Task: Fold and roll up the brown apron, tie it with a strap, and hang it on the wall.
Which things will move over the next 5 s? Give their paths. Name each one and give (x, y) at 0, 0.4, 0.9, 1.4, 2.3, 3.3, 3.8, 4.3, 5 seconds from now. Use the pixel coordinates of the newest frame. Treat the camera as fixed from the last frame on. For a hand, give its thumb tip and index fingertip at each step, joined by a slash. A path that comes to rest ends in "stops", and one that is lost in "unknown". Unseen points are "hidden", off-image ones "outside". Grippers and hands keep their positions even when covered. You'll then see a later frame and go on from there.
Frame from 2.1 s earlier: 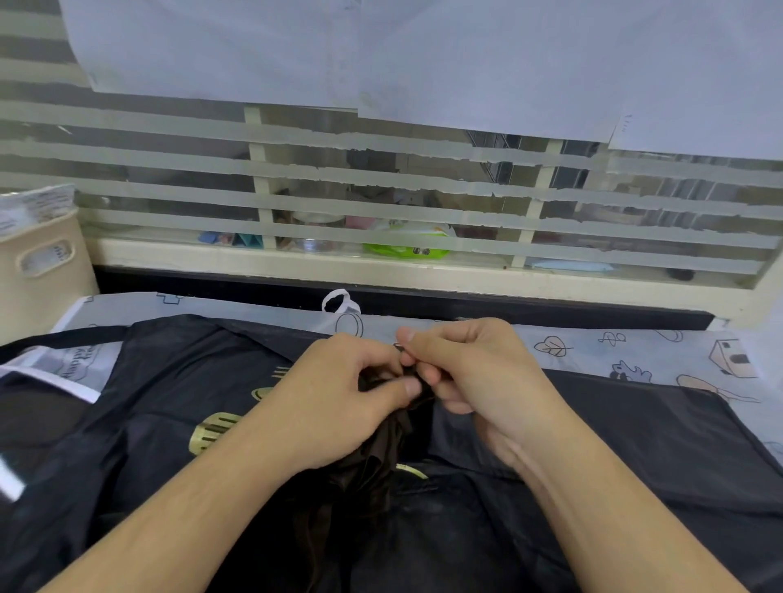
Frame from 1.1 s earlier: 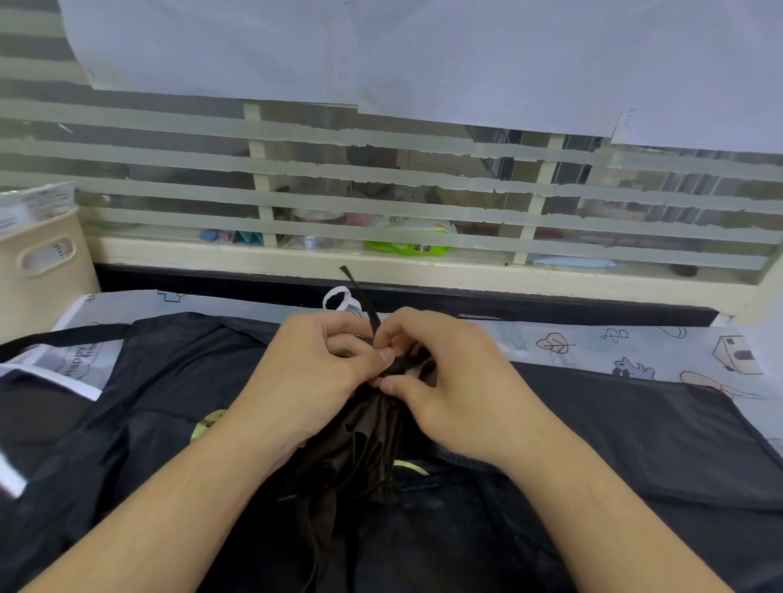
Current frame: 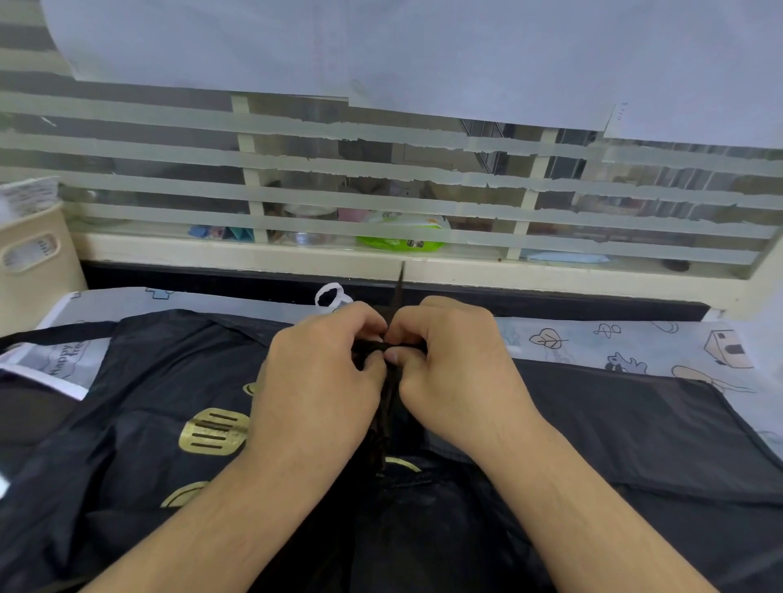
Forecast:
brown apron: (384, 410) (382, 397) (389, 369) (382, 404) (383, 405) (323, 317) (301, 307) (353, 364) (291, 194)
left hand: (382, 352)/(394, 322) (367, 350)/(386, 327) (426, 380)/(397, 360) (362, 354)/(349, 370) (377, 372)/(381, 356) (320, 264)/(320, 270) (284, 256)/(295, 271) (330, 339)/(344, 263) (278, 158)/(314, 163)
right hand: (397, 350)/(388, 355) (396, 355)/(380, 362) (413, 353)/(408, 357) (396, 356)/(397, 363) (447, 329)/(435, 349) (351, 383)/(336, 371) (524, 254)/(486, 225) (446, 343)/(413, 321) outside

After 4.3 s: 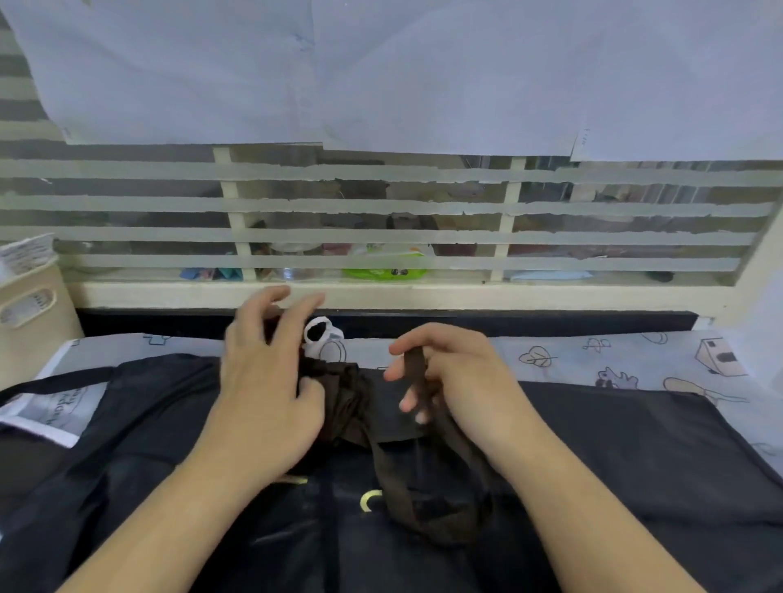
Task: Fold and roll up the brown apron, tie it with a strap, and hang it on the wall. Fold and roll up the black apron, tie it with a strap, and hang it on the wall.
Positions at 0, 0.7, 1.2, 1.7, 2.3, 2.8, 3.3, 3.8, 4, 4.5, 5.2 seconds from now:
brown apron: (340, 397) (263, 244) hidden hidden hidden hidden hidden hidden hidden hidden hidden
black apron with gold print: (428, 489) (428, 489) (428, 489) (428, 489) (428, 489) (428, 489) (428, 489) (451, 528) (453, 532) (491, 365) outside
left hand: (313, 376)/(324, 300) (249, 212)/(282, 215) unknown
right hand: (426, 373)/(393, 354) outside unknown

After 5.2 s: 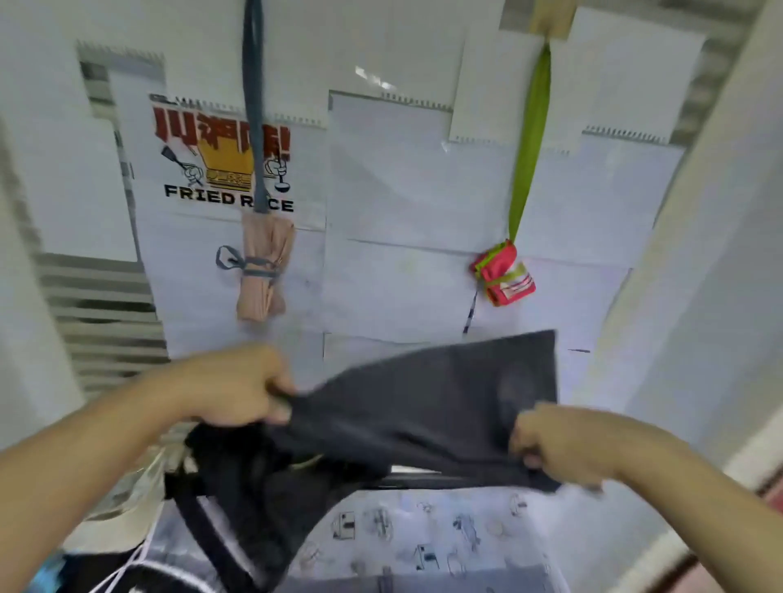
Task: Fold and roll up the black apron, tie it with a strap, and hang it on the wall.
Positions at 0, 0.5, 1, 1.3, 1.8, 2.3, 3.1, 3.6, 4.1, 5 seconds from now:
black apron with gold print: (367, 422) (380, 495) (408, 517) (397, 501) (402, 534) (413, 482) (396, 516) outside outside outside
left hand: (291, 410)/(293, 420) (293, 339)/(286, 351) (291, 442)/(281, 459) (321, 386)/(312, 415) (327, 479)/(286, 487) (307, 350)/(315, 357) (317, 567)/(299, 577) outside outside outside
right hand: (543, 444)/(545, 456) (540, 366)/(531, 375) (542, 464)/(553, 479) (507, 424)/(526, 435) (530, 517)/(537, 518) (492, 376)/(490, 383) outside outside outside outside

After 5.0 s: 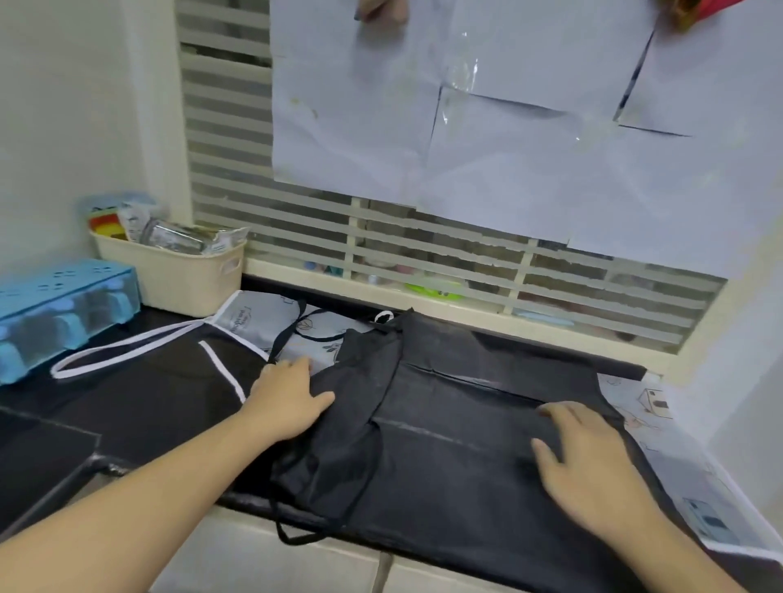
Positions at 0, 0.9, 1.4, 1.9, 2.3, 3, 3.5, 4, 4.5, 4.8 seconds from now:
black apron with gold print: (440, 434) (404, 419) (417, 412) (441, 435) (449, 460) (455, 406) (437, 413) (429, 408) (419, 401) (418, 404)
left hand: (332, 392)/(310, 371) (386, 441)/(361, 427) (361, 357)/(358, 363) (362, 401)/(346, 412) (361, 442)/(328, 443) (400, 316)/(386, 320) (375, 343)/(370, 342) (400, 389)/(382, 388) (331, 247)/(321, 238) (381, 358)/(398, 342)
right hand: (539, 456)/(545, 422) (443, 446)/(444, 433) (558, 485)/(594, 472) (625, 488)/(666, 504) (684, 529)/(659, 525) (630, 376)/(632, 379) (517, 408)/(522, 383) (500, 399)/(505, 372) (472, 424)/(466, 394) (467, 422)/(466, 389)

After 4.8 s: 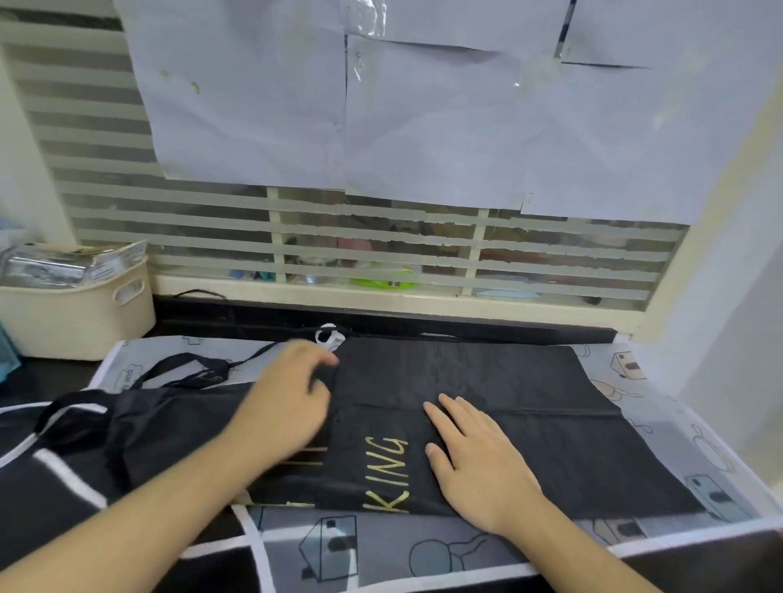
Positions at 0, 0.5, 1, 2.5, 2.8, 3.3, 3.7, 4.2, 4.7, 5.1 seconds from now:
black apron with gold print: (373, 428) (383, 428) (378, 430) (354, 420) (379, 418) (377, 421) (400, 421) (395, 424) (399, 425) (381, 416)
left hand: (320, 382)/(340, 358) (349, 437)/(351, 393) (284, 425)/(294, 389) (113, 453)/(138, 416) (252, 462)/(253, 414) (351, 435)/(359, 389) (410, 479)/(408, 422) (447, 515)/(435, 469) (429, 522)/(407, 498) (275, 438)/(298, 440)
right hand: (432, 440)/(429, 396) (547, 419)/(560, 388) (477, 411)/(487, 368) (350, 450)/(351, 404) (340, 459)/(337, 413) (420, 446)/(420, 401) (571, 471)/(567, 426) (535, 498)/(529, 506) (504, 483)/(504, 494) (639, 475)/(618, 471)

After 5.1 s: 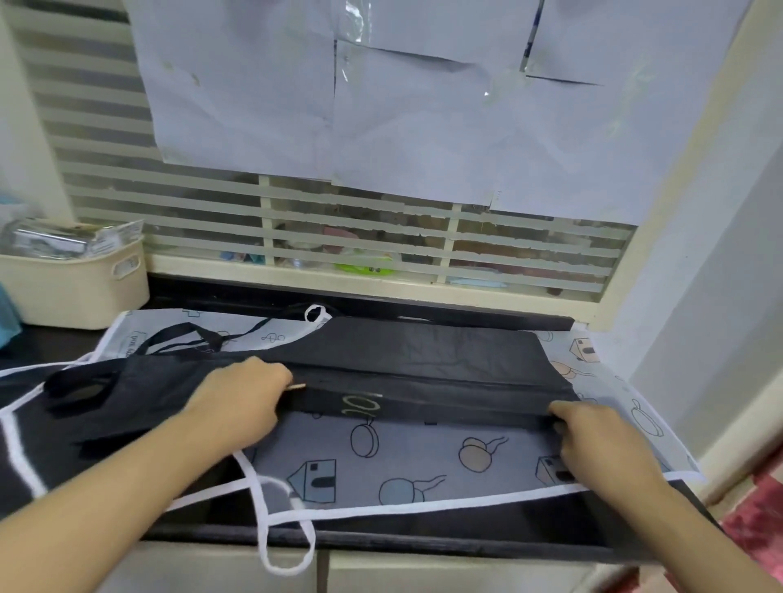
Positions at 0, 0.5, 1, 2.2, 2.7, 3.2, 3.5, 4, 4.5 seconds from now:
black apron with gold print: (355, 379) (349, 390) (362, 383) (345, 383) (340, 384) (371, 386) (379, 385) stops
left hand: (261, 394)/(281, 397) (229, 345)/(210, 359) (254, 345)/(279, 321) (295, 380)/(291, 349) (206, 373)/(203, 344) (376, 393)/(367, 356) (377, 395)/(367, 356) (377, 395)/(366, 356) (385, 396)/(373, 361)
right hand: (572, 433)/(556, 430) (615, 385)/(608, 398) (558, 340)/(552, 347) (380, 376)/(380, 346) (422, 383)/(422, 355) (442, 386)/(443, 359) (548, 402)/(572, 397) (556, 390)/(564, 403) (537, 395)/(535, 391)

